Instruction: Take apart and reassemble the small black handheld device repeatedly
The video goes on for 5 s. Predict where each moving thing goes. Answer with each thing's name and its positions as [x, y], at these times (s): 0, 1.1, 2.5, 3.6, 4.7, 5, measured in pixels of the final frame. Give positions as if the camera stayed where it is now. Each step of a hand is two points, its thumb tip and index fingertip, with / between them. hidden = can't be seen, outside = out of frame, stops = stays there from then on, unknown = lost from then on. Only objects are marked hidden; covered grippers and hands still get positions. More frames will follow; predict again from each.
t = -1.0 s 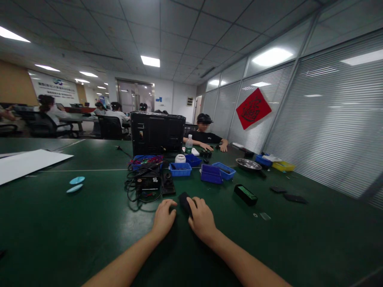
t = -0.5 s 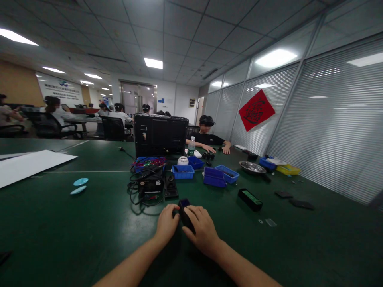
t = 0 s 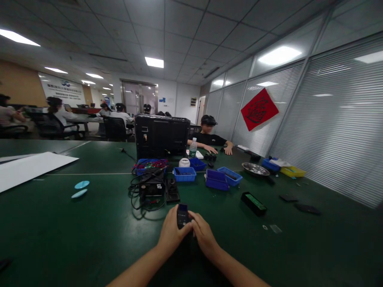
black handheld device casing: [183, 217] [112, 230] [104, 227] [156, 228] [206, 208] [215, 199]
left hand: [187, 223]/[180, 206] [115, 237]/[105, 219] [104, 232]/[97, 219] [158, 237]/[152, 217] [191, 232]/[194, 217] [190, 232]/[194, 218]
right hand: [193, 220]/[187, 212] [193, 223]/[188, 221] [192, 223]/[188, 223] [193, 224]/[187, 224] [207, 213]/[211, 199] [215, 202]/[220, 191]

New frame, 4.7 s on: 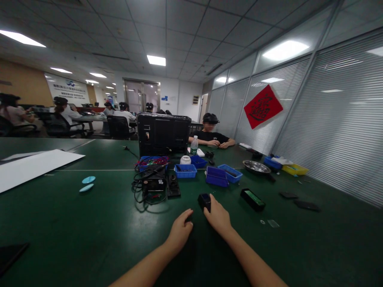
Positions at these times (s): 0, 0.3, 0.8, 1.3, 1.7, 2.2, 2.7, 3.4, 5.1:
black handheld device casing: [205, 203] [214, 195] [193, 214] [192, 219] [194, 220] [194, 220] [194, 220] [194, 220] hidden
green circuit board with small screen: hidden [207, 203] [207, 203] [207, 201] [207, 203] [207, 204] [208, 204] [210, 203] [198, 209]
left hand: [190, 224]/[193, 211] [190, 225]/[193, 212] [190, 223]/[183, 198] [194, 233]/[187, 203] stops
right hand: [206, 207]/[210, 194] [214, 198]/[219, 187] [198, 206]/[194, 211] [205, 204]/[202, 209] [205, 208]/[209, 197] [207, 204]/[212, 198] [211, 204]/[213, 207] [213, 202]/[212, 199] [203, 217]/[198, 208]

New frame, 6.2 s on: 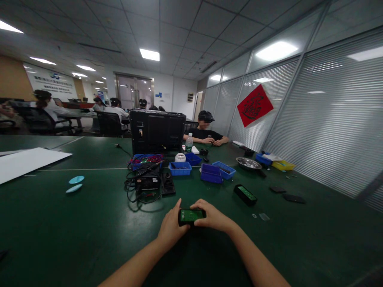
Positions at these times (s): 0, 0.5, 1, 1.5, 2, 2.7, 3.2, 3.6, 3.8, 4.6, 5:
black handheld device casing: [191, 218] [190, 213] [188, 216] [199, 202] [199, 203] [190, 205] [191, 211] [188, 210] [187, 210] [162, 220] [126, 223]
green circuit board with small screen: [191, 215] [190, 211] [188, 214] [198, 202] [197, 203] hidden hidden hidden hidden hidden hidden
left hand: [186, 227]/[179, 200] [178, 216]/[174, 199] [182, 220]/[179, 198] [184, 220]/[180, 199] [183, 220]/[180, 199] [178, 221]/[180, 199] [179, 224]/[181, 198] [178, 224]/[179, 199] [179, 223]/[179, 199] [163, 233]/[156, 213] [126, 234]/[117, 218]
right hand: [196, 225]/[191, 210] [195, 217]/[194, 213] [191, 220]/[194, 212] [204, 209]/[202, 204] [205, 212]/[203, 194] [192, 214]/[189, 204] [196, 210]/[192, 199] [195, 208]/[193, 197] [195, 208]/[194, 195] [191, 212]/[188, 207] [193, 211]/[190, 207]

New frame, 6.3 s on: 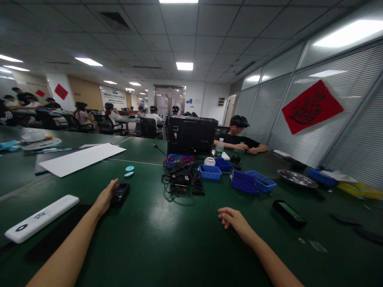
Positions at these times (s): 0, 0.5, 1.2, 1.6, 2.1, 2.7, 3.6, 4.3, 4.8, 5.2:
black handheld device casing: [120, 195] [133, 199] [170, 209] [185, 214] [198, 215] [224, 209] [248, 206] [253, 209] stops
left hand: [114, 181]/[120, 180] [135, 188]/[137, 182] [168, 199]/[170, 192] [181, 202]/[181, 196] [192, 214]/[191, 207] [203, 219]/[208, 213] [207, 222]/[211, 216] stops
right hand: [222, 214]/[218, 212] [222, 214]/[218, 212] [222, 215]/[218, 213] [219, 215]/[214, 214] [216, 213]/[212, 208] [224, 216]/[229, 201] [245, 211]/[253, 201] [229, 212]/[229, 206] [240, 206]/[238, 205] [232, 213]/[236, 204]

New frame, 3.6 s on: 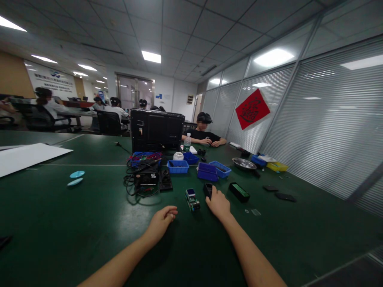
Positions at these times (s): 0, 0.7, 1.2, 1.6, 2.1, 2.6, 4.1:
black handheld device casing: [209, 192] [212, 194] [212, 194] [212, 194] [212, 194] [210, 192] [180, 216]
green circuit board with small screen: [192, 200] [193, 198] [199, 198] [198, 197] [198, 195] [200, 197] [200, 198]
left hand: [173, 216]/[177, 209] [173, 216]/[177, 210] [174, 216]/[177, 210] [174, 216]/[177, 210] [174, 216]/[177, 211] [174, 216]/[177, 210] [173, 223]/[173, 201]
right hand: [208, 197]/[214, 187] [194, 201]/[194, 196] [204, 194]/[202, 193] [197, 201]/[200, 193] [200, 196]/[200, 192] [210, 191]/[213, 186] [202, 192]/[205, 192]

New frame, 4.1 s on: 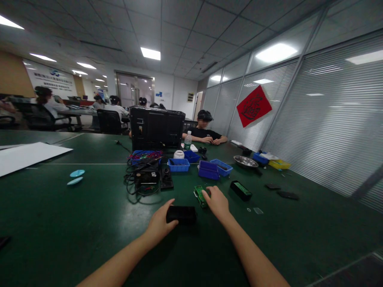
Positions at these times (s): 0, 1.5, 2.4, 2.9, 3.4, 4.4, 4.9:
black handheld device casing: [181, 215] [180, 216] [189, 200] [187, 199] [181, 201] [167, 204] [159, 210]
green circuit board with small screen: [201, 196] [183, 209] [190, 198] [186, 200] hidden hidden hidden
left hand: [174, 222]/[174, 200] [175, 225]/[176, 207] [171, 215]/[170, 201] [171, 215]/[172, 203] [170, 215]/[173, 204] [168, 213]/[165, 195] [159, 220]/[159, 199]
right hand: [204, 191]/[206, 190] [189, 215]/[185, 204] [192, 206]/[195, 199] [190, 210]/[190, 193] [183, 213]/[180, 197] [176, 216]/[170, 215] [186, 203]/[189, 214]

